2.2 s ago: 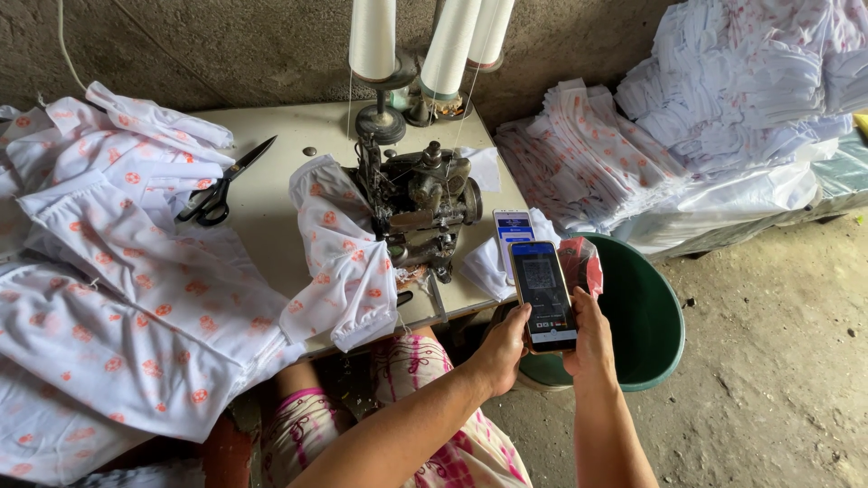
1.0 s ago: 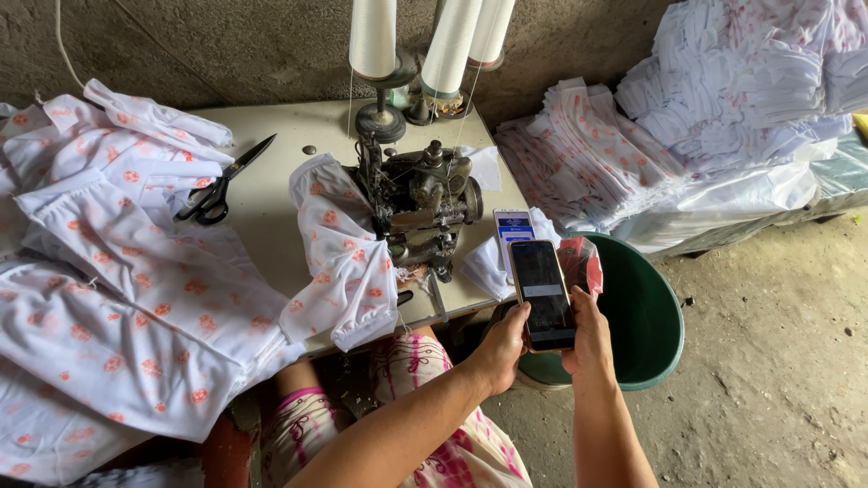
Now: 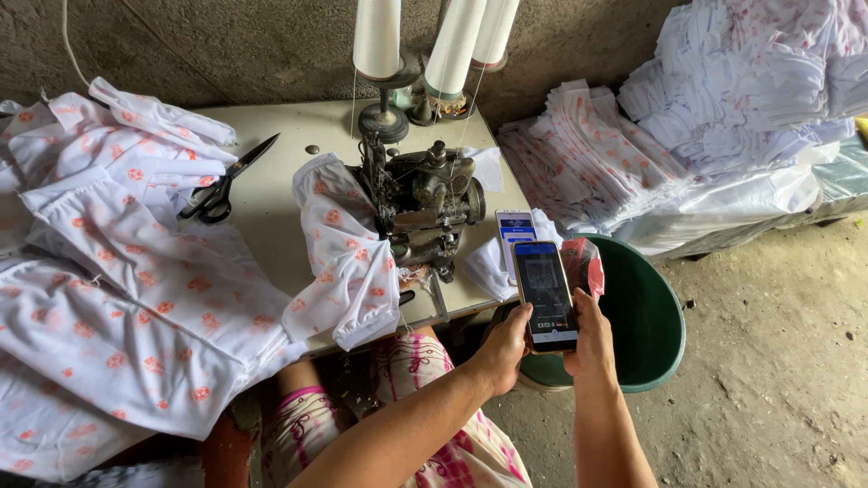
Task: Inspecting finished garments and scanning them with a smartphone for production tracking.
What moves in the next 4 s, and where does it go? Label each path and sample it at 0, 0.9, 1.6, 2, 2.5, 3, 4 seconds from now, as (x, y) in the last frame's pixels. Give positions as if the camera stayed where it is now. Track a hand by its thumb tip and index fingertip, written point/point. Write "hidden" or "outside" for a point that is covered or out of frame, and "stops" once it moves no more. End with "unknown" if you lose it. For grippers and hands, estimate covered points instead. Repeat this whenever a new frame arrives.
black smartphone in a yellowish case: (545, 296) (545, 295) (545, 297) (491, 314) (20, 366) (19, 371) (16, 379)
left hand: (537, 300)/(528, 302) (538, 298)/(532, 301) (526, 295)/(530, 290) (456, 323)/(482, 326) outside outside (380, 338)/(377, 340)
right hand: (574, 285)/(559, 300) (573, 283)/(561, 300) (576, 294)/(559, 306) (519, 332)/(502, 316) (478, 330)/(451, 319) (494, 314)/(475, 304) (397, 338)/(402, 312)

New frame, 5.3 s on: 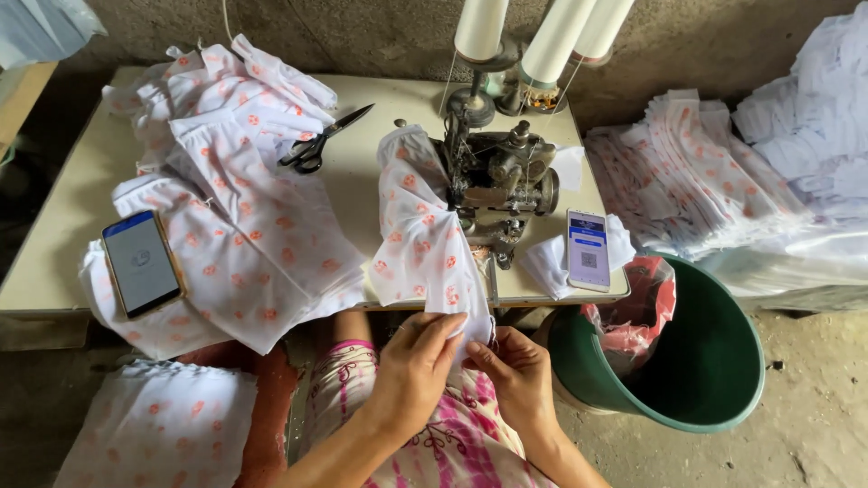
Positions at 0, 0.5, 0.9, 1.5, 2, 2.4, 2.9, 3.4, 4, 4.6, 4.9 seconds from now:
left hand: (458, 337)/(461, 314) (476, 348)/(481, 331) (471, 352)/(476, 341) (431, 342)/(434, 335) (130, 281)/(57, 314) (135, 275)/(58, 311) (383, 302)/(371, 289) (400, 239)/(411, 242) (465, 356)/(457, 329) (456, 353)/(452, 348) (444, 348)/(441, 340)
right hand: (471, 347)/(472, 340) (488, 341)/(494, 340) (485, 346)/(488, 343) (466, 335)/(466, 324) (474, 333)/(470, 320) (476, 333)/(471, 322) (480, 337)/(476, 332) (503, 342)/(511, 326) (468, 351)/(472, 351) (486, 350)/(480, 349) (512, 349)/(517, 354)

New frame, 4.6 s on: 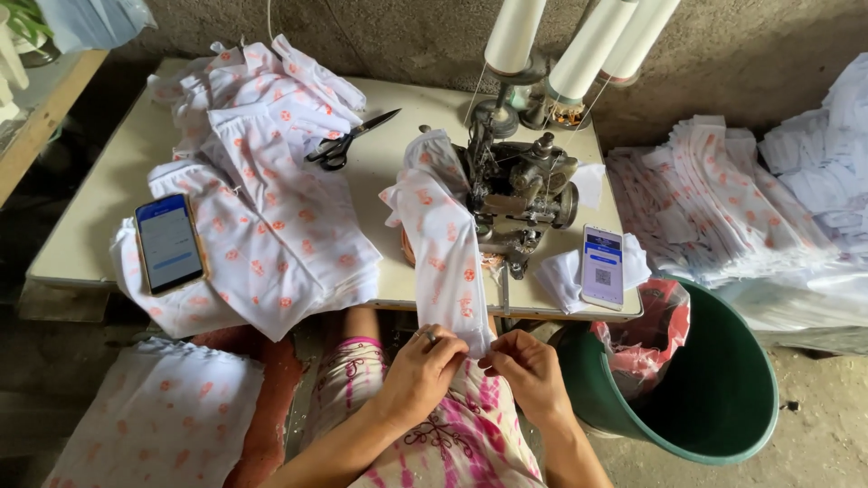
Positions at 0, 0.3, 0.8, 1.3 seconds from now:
right hand: (494, 356)/(488, 355) (521, 357)/(526, 363) (487, 355)/(497, 361) (512, 373)/(516, 376)

